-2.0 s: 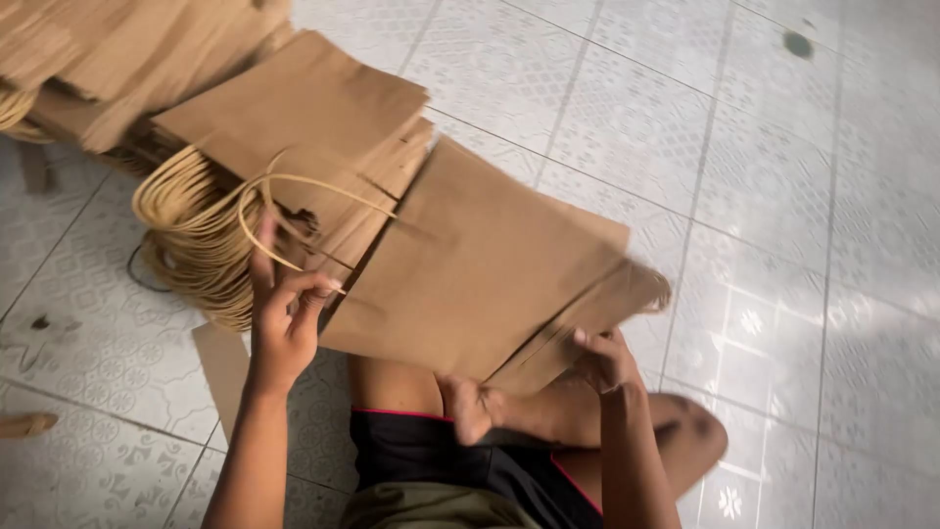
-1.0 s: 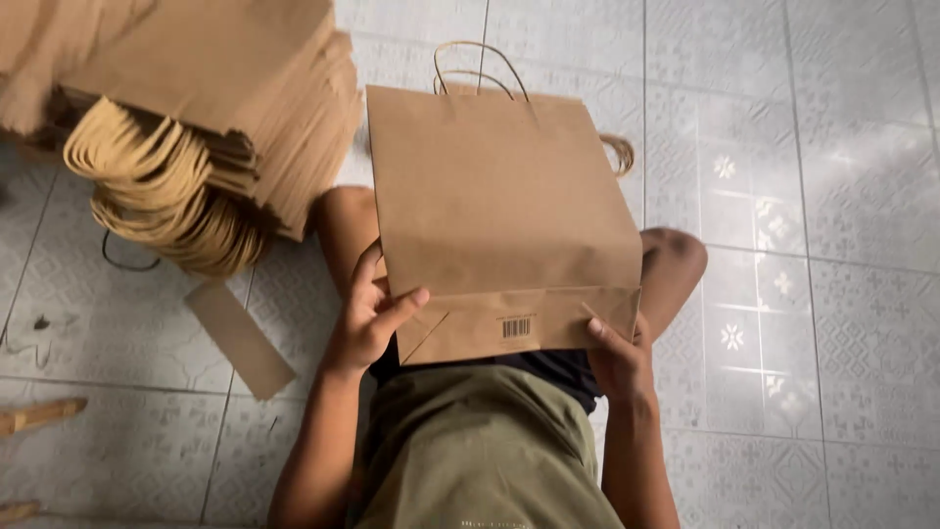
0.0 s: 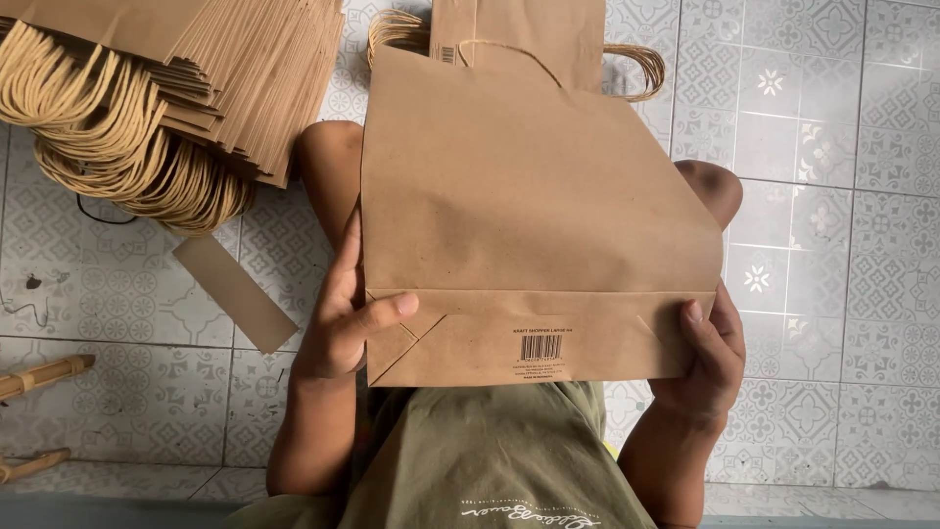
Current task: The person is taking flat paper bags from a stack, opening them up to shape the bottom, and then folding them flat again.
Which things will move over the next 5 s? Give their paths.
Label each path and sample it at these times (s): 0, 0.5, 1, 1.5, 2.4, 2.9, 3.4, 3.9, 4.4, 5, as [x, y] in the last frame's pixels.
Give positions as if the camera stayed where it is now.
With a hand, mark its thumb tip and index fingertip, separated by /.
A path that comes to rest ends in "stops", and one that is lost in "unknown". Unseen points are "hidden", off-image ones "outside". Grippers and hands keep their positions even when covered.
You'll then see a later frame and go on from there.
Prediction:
brown paper bag with handles: [526, 235] [516, 191] [535, 181] [531, 250] [498, 201] [481, 209] [469, 169] [512, 201] [552, 181] [497, 220]
left hand: [409, 302]/[368, 181] [403, 302]/[398, 247] [425, 271]/[419, 240] [426, 247]/[419, 231] [356, 204]/[360, 226] [397, 220]/[348, 160] [358, 220]/[300, 159] [393, 256]/[387, 201] [539, 307]/[508, 196] [390, 233]/[396, 199]
right hand: [699, 308]/[687, 270] [642, 335]/[654, 305] [622, 296]/[625, 279] [615, 285]/[621, 255] [591, 290]/[601, 258] [613, 288]/[609, 279] [631, 290]/[626, 280] [637, 280]/[638, 250] [616, 245]/[623, 230] [592, 231]/[632, 167]

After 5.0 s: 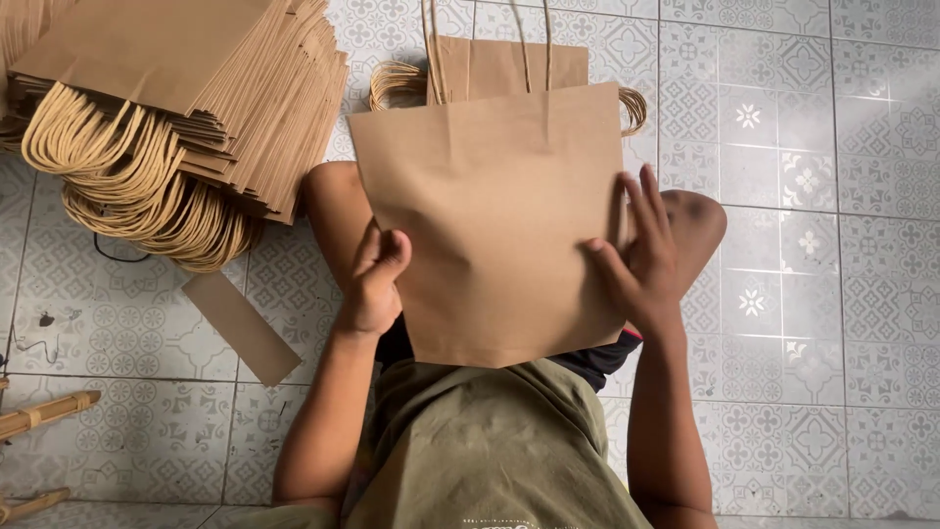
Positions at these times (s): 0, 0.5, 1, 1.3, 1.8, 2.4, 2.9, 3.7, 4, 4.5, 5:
brown paper bag with handles: [496, 228] [498, 195] [488, 243] [499, 251] [516, 242] [541, 224] [531, 218] [508, 206] [494, 258] [530, 127] [487, 104]
left hand: [397, 241]/[403, 210] [396, 202]/[390, 179] [479, 284]/[480, 241] [488, 265]/[500, 223] [505, 318]/[515, 241] [512, 299]/[541, 236] [440, 245]/[447, 157] [463, 277]/[493, 238] [449, 288]/[515, 255] [362, 125]/[436, 158] [383, 147]/[383, 123]
right hand: [585, 237]/[620, 177] [595, 259]/[609, 227] [518, 291]/[518, 260] [504, 339]/[507, 270] [553, 412]/[512, 283] [535, 281]/[535, 268] [602, 259]/[616, 190] [508, 305]/[524, 210] [567, 236]/[571, 169] [630, 108]/[621, 112] [589, 123]/[598, 104]

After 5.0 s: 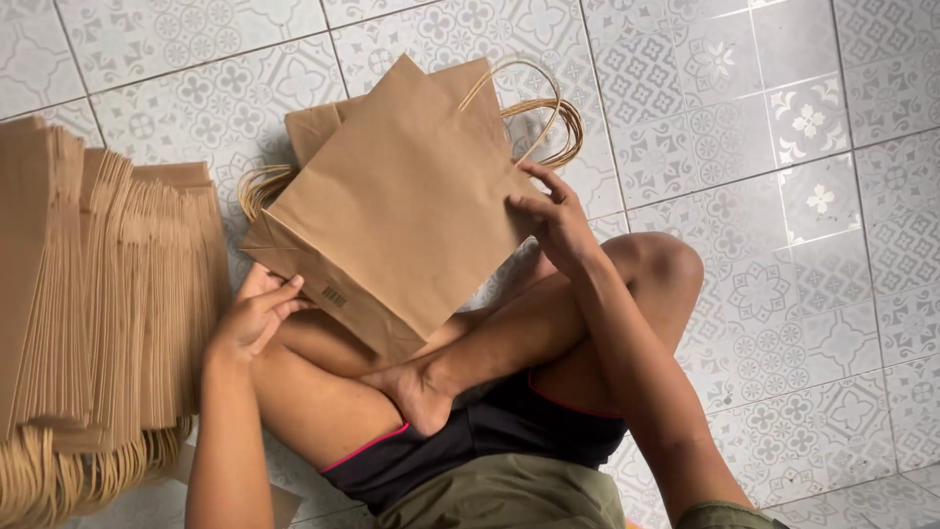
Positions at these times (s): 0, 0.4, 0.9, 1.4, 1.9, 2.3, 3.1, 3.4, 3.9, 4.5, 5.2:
brown paper bag with handles: [397, 206] [407, 164] [419, 174] [415, 188] [422, 196] [433, 191] [439, 180] [449, 180] stops
left hand: [301, 282]/[294, 248] [305, 185]/[275, 151] [347, 188]/[306, 153] [345, 205]/[303, 178] [336, 191]/[324, 212] [342, 182]/[339, 217] [323, 163]/[320, 195] [380, 177]/[358, 138] [406, 183]/[387, 141] [481, 266]/[491, 209] [483, 241]/[509, 215]
right hand: [515, 202]/[524, 166] [521, 177]/[535, 162] [516, 161]/[532, 151] [485, 173]/[505, 136] [501, 162]/[531, 147] [498, 151]/[527, 155] [506, 139]/[543, 131] [463, 166]/[474, 123] [455, 190]/[463, 140] [427, 93]/[429, 54] [400, 99]/[438, 104]

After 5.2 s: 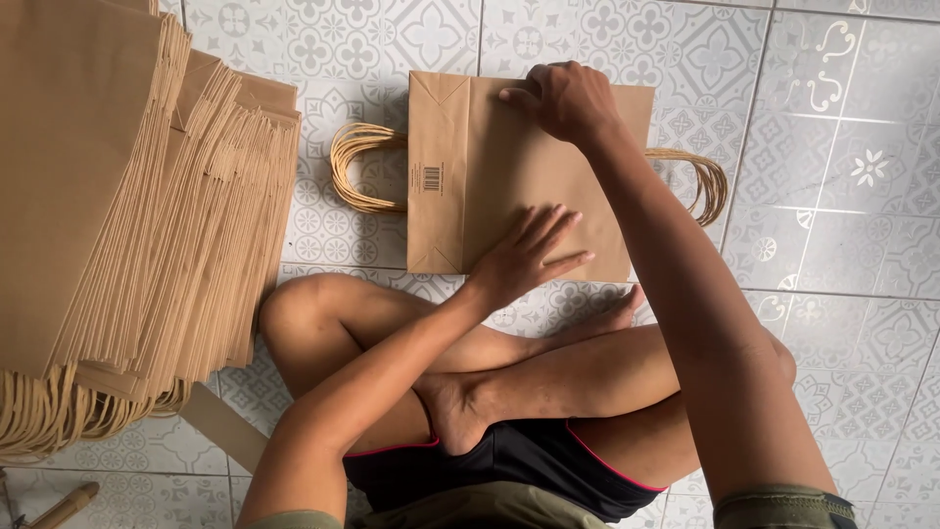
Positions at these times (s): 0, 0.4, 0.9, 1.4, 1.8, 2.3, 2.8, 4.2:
brown paper bag with handles: [59, 176] [59, 176] [59, 176] [59, 176] [59, 176] [59, 176] [59, 176] [90, 322]
left hand: [550, 267]/[591, 252] [504, 288]/[527, 289] [482, 256]/[513, 249] [460, 300]/[451, 276] [427, 177]/[394, 164] [429, 185]/[415, 208] [323, 356]/[316, 334] outside
right hand: [506, 89]/[544, 104] [480, 86]/[525, 100] [469, 98]/[521, 104] [554, 122]/[575, 97] [649, 195]/[662, 197] [596, 205]/[621, 216] [549, 246]/[566, 230] [316, 320]/[245, 298]

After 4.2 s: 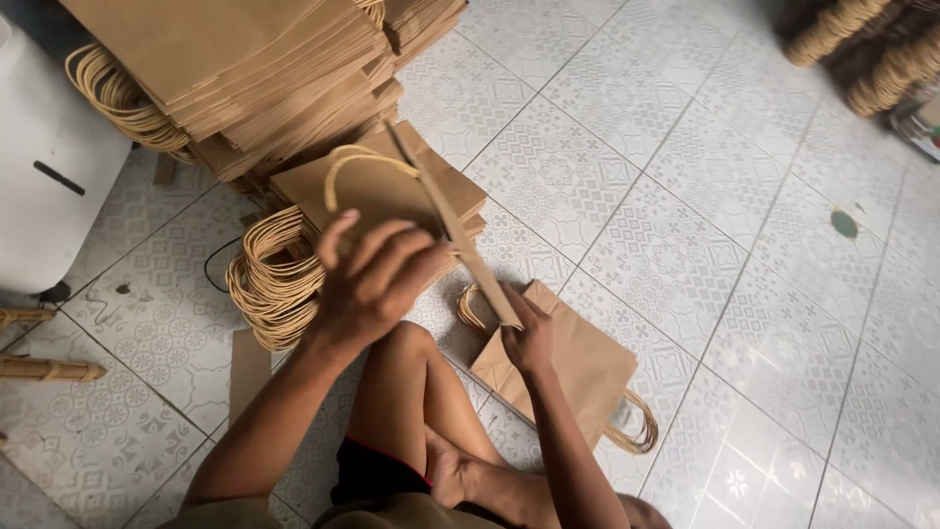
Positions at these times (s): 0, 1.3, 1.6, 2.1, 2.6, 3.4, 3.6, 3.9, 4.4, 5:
brown paper bag with handles: [458, 235] [585, 379] [650, 331] [614, 338] [631, 349] [600, 356] [599, 349] [593, 353] stops
left hand: [435, 247]/[443, 247] [524, 484]/[527, 419] [574, 366]/[571, 332] [574, 341]/[569, 321] [565, 347]/[561, 324] [577, 368]/[579, 341] [574, 363]/[572, 341] [571, 355]/[563, 344] [579, 350]/[570, 342] [575, 371]/[575, 346]
right hand: [503, 321]/[500, 279] outside/[759, 505] [764, 472]/[789, 458] [719, 442]/[737, 430] [687, 433]/[696, 420] [661, 427]/[687, 409] [677, 423]/[689, 404] [692, 422]/[688, 403] [682, 419]/[678, 409] [657, 425]/[681, 406]

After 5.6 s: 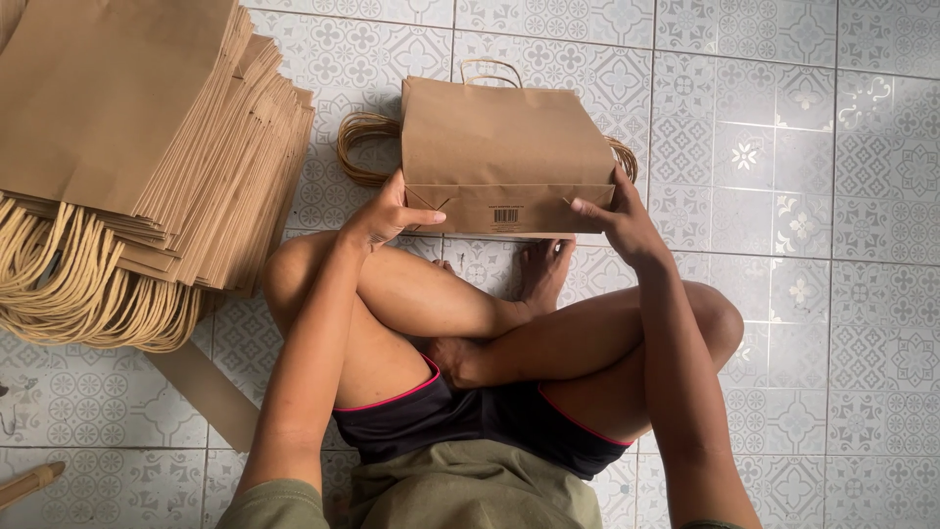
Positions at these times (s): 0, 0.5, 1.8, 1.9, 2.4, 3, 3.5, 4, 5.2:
brown paper bag with handles: [507, 154] [500, 166] [472, 166] [456, 177] [467, 193] [498, 204] [494, 131] [536, 154] [551, 148]
left hand: [441, 224]/[433, 170] [434, 178]/[431, 159] [453, 157]/[351, 96] [431, 153]/[338, 97] [454, 174]/[374, 108] [494, 220]/[467, 165] [499, 211]/[484, 162] [449, 164]/[465, 142] [493, 226]/[490, 123]
right hand: [572, 212]/[584, 170] [583, 177]/[574, 191] [531, 218]/[529, 187] [512, 230]/[504, 191] [522, 302]/[502, 204] [501, 238]/[504, 178] [516, 229]/[515, 180] [587, 187]/[585, 186] [591, 208]/[593, 208]

